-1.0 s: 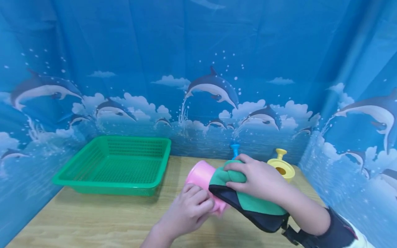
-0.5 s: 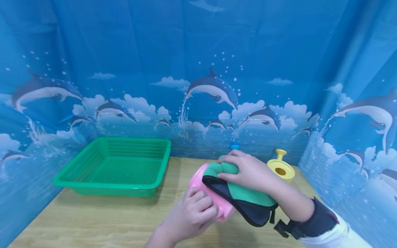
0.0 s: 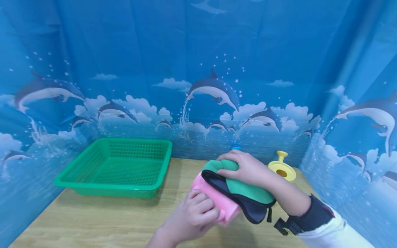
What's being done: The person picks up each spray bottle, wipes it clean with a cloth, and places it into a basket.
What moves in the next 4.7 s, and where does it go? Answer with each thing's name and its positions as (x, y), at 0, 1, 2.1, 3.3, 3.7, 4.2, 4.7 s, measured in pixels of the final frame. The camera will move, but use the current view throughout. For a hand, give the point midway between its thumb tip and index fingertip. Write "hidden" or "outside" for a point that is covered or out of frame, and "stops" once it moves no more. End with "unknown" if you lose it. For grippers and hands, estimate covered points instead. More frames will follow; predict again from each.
green and black cloth: (241, 190) (248, 193) (259, 195) (259, 193) (260, 199) stops
right hand: (216, 167) (223, 169) (232, 170) (231, 167) (236, 172) (239, 168) (233, 166)

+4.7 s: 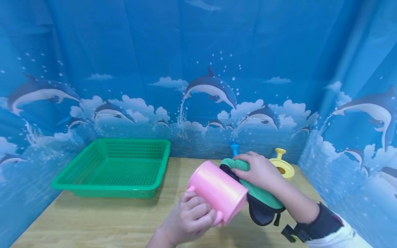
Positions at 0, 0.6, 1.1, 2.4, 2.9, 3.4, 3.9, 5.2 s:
pink watering can: (218, 191) (223, 196) (216, 191) (176, 168) (165, 161) (151, 161) (125, 158) (96, 161)
green and black cloth: (258, 195) (256, 190) (259, 196) (268, 202) (267, 215) (262, 216) (260, 218) (261, 222)
left hand: (217, 218) (222, 224) (214, 216) (176, 185) (157, 172) (135, 164) (103, 163) (74, 160)
right hand: (232, 165) (227, 162) (232, 170) (255, 169) (257, 184) (253, 188) (251, 194) (252, 200)

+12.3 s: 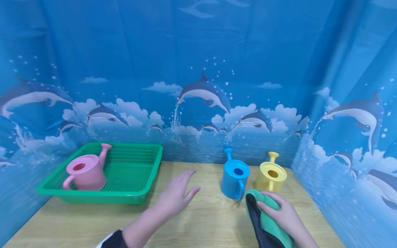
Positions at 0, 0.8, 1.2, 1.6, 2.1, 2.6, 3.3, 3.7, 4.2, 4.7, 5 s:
blue watering can: (235, 179) (235, 179) (235, 179) (235, 179) (236, 178) (235, 178) (233, 179) (231, 179) (228, 181) (221, 186) (217, 188)
left hand: (196, 179) (233, 196) (238, 194) (241, 194) (242, 195) (241, 193) (235, 185) (230, 180) (219, 179) (207, 182) (199, 184)

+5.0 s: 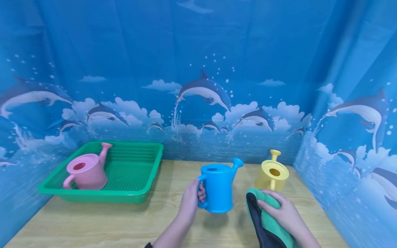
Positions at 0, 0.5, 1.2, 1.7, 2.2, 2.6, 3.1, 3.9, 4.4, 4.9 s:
blue watering can: (217, 188) (212, 195) (212, 199) (213, 199) (207, 194) (205, 193) (204, 191) (205, 191) (208, 196) (204, 191)
green and black cloth: (267, 220) (267, 221) (270, 217) (241, 206) (226, 198) (221, 199) (221, 205) (218, 207) (227, 204) (220, 209)
left hand: (199, 184) (188, 190) (186, 192) (190, 193) (194, 194) (192, 195) (189, 194) (189, 194) (192, 197) (184, 191)

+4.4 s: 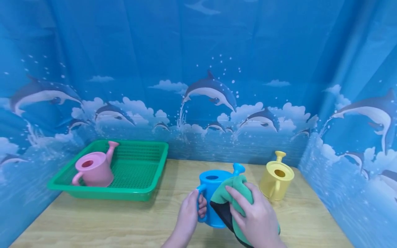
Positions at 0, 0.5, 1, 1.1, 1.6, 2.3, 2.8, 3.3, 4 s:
blue watering can: (214, 195) (210, 190) (208, 188) (209, 190) (207, 187) (206, 191) (204, 190) (206, 193) (205, 195)
green and black cloth: (233, 203) (226, 208) (226, 210) (227, 206) (225, 210) (230, 208) (228, 212) (231, 215) (231, 206)
left hand: (198, 195) (190, 190) (188, 190) (190, 190) (185, 188) (181, 190) (176, 189) stops
right hand: (227, 196) (222, 204) (219, 198) (221, 194) (220, 199) (224, 189) (223, 197) (226, 199) (227, 185)

